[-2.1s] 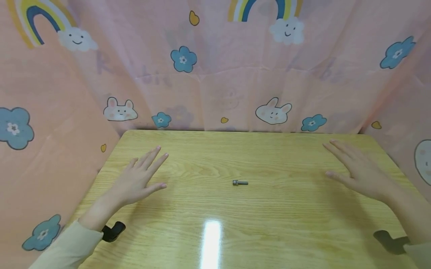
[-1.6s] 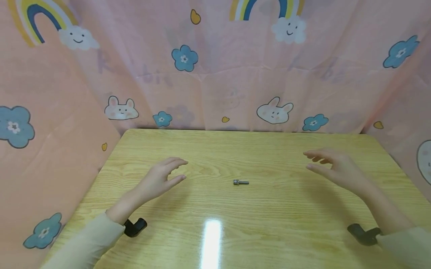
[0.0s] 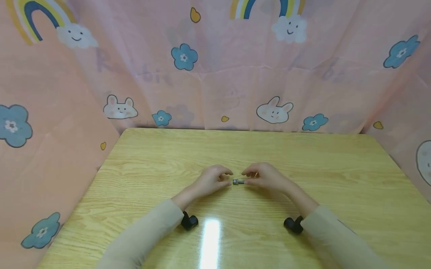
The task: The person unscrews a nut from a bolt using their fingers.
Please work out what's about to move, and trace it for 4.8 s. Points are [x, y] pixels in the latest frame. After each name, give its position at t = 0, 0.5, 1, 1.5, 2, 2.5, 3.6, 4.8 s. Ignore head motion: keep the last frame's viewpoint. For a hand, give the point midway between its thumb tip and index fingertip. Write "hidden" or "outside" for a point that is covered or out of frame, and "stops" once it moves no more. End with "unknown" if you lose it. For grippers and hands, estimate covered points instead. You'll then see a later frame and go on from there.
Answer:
silver metal bolt: [240, 182] [238, 182] [238, 182] [239, 177] [240, 173] stops
small silver hex nut: [237, 182] [238, 182] [238, 182] [240, 177] [241, 173] [240, 173] hidden [236, 173]
left hand: [238, 178] [241, 181] [243, 181] [244, 178] [246, 173] [244, 173] [242, 172] [240, 174]
right hand: [249, 178] [244, 182] [243, 183] [243, 179] [246, 170] [245, 170] [241, 169] [241, 172]

